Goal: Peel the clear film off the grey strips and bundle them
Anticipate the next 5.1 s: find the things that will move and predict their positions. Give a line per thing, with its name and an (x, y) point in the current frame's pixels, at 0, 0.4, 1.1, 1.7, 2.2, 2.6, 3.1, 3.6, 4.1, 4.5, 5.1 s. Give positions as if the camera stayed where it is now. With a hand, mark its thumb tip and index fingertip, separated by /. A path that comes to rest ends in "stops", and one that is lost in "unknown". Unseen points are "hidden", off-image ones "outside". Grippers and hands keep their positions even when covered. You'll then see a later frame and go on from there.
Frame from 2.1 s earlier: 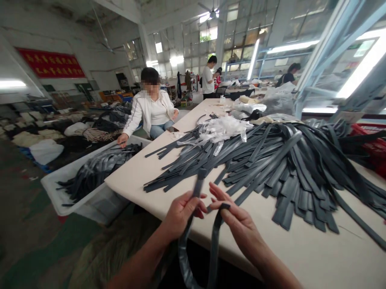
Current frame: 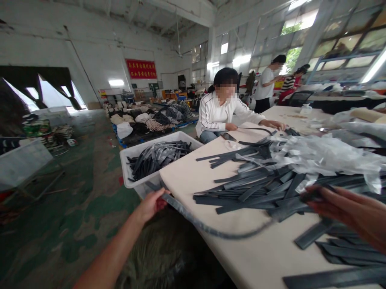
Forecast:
clear film sleeve: hidden hidden hidden (329, 170) outside outside outside (245, 136) (213, 181) (210, 193) (211, 200)
left hand: (164, 185)/(168, 190) (141, 157)/(137, 153) (269, 172)/(267, 174) (327, 182)/(324, 186) (338, 268)/(375, 282) outside outside (213, 105)/(224, 114) (211, 178)/(215, 179) (236, 207)/(242, 209) (254, 236)/(253, 236)

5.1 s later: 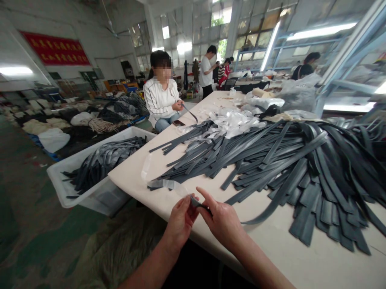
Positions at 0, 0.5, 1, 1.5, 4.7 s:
grey strip: (268, 210) (265, 244) (243, 280) (226, 260) outside
clear film sleeve: (154, 183) (169, 174) (185, 194) (181, 203) (136, 256)
left hand: (189, 196)/(190, 196) (192, 203)/(196, 205) (209, 241)/(215, 241) (216, 264)/(225, 260) (120, 218)/(123, 212)
right hand: (202, 209)/(197, 190) (217, 227)/(205, 205) (242, 276)/(229, 246) (235, 274)/(223, 238) outside

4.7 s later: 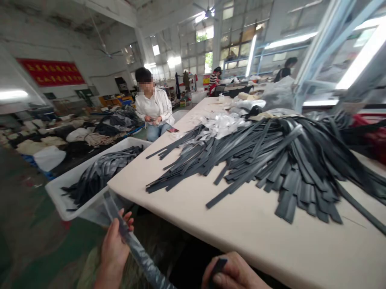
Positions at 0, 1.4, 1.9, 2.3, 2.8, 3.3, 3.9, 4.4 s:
grey strip: (154, 275) (218, 261) (195, 239) (158, 193) hidden hidden hidden hidden
clear film sleeve: (139, 253) (216, 263) (186, 238) (147, 198) hidden hidden hidden hidden
left hand: (122, 219)/(124, 213) (227, 268)/(232, 284) (141, 212)/(149, 211) (100, 203)/(104, 199) (93, 186)/(88, 187) (153, 152)/(146, 146) (257, 156)/(255, 145) (306, 158)/(286, 143)
right hand: (216, 268)/(204, 279) (265, 219)/(244, 204) unknown

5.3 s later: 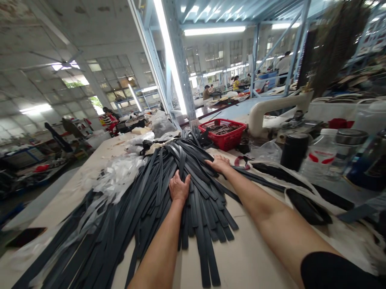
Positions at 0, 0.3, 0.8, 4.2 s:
bunch of grey strips: (196, 177) (193, 185) (187, 190) (184, 192)
left hand: (188, 175)/(177, 171) (185, 174)/(176, 171) (180, 178)/(178, 177) outside
right hand: (207, 161)/(212, 159) (197, 166)/(202, 167) (185, 181)/(189, 180) outside

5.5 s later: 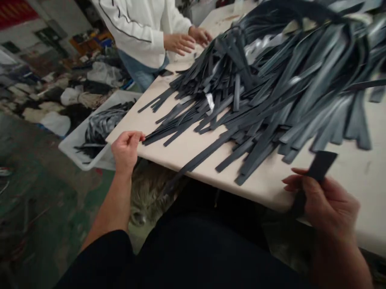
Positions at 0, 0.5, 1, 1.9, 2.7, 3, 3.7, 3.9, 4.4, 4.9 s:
grey strip: (305, 193) (300, 196) (296, 199) (299, 206) (257, 199) (270, 224) (251, 225) (253, 224) (254, 231) (248, 225)
clear film sleeve: (210, 102) (210, 102) (210, 102) (212, 100) (213, 149) (215, 142) (218, 140) (221, 141) (215, 136) (213, 130)
left hand: (138, 135)/(141, 137) (142, 182)/(143, 187) (167, 193)/(164, 202) (220, 104)/(215, 109) (219, 195)/(221, 194) (228, 185)/(223, 186) (231, 180)/(226, 179) (235, 185)/(230, 184) (222, 179)/(222, 178) (232, 196)/(235, 195)

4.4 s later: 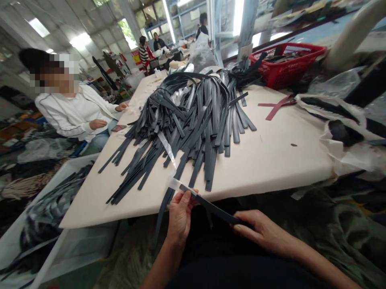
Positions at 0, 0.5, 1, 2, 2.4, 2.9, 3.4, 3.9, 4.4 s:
grey strip: (232, 220) (228, 219) (199, 222) (174, 240) (158, 237) (149, 240) (161, 247) (146, 240) (166, 265)
clear film sleeve: (173, 161) (169, 157) (157, 178) (123, 249) (100, 258) (98, 257) (120, 239) (127, 242) (130, 268)
left hand: (190, 191)/(193, 191) (204, 201)/(208, 200) (182, 214)/(188, 207) (140, 247)/(139, 247) (110, 254)/(108, 255) (125, 250)/(130, 241) (124, 237)/(124, 235) (131, 244)/(143, 235) (95, 264)/(103, 248)
right hand: (233, 226)/(236, 234) (234, 227)/(235, 234) (206, 223)/(207, 229) (177, 238)/(186, 241) (163, 235)/(170, 236) (153, 238)/(166, 240) (170, 264)/(151, 265) (140, 242)/(133, 250) (156, 267)/(164, 276)

